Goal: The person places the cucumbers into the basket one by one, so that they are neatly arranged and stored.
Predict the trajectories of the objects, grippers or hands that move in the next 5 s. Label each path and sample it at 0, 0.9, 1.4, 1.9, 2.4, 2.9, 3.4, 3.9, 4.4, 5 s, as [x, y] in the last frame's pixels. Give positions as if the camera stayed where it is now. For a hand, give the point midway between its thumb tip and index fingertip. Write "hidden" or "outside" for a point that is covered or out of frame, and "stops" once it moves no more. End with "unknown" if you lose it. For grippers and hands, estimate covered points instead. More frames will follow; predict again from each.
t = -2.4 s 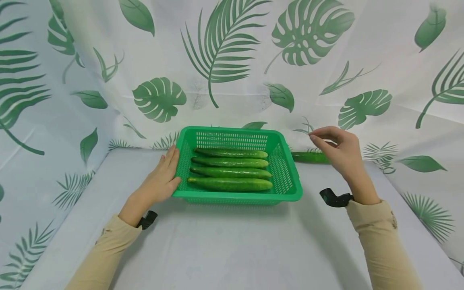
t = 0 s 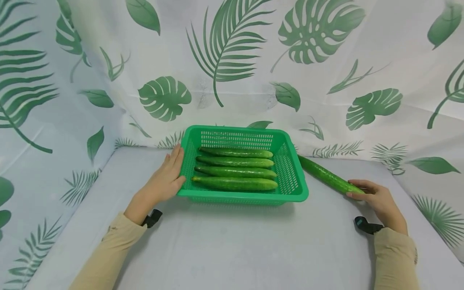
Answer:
long green cucumber: [330, 177] [334, 176] [345, 164] [345, 148] [294, 143] [243, 172] [241, 185] [237, 188] stops
right hand: [353, 186] [362, 182] [386, 173] [388, 159] [339, 150] [284, 171] [274, 182] [272, 186] [271, 188] [285, 169]

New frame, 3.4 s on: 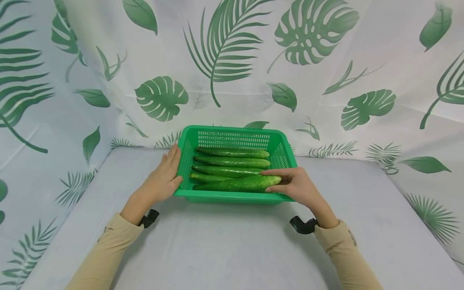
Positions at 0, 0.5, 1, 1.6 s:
right hand: [271, 182] [269, 186] [268, 187] [281, 169]

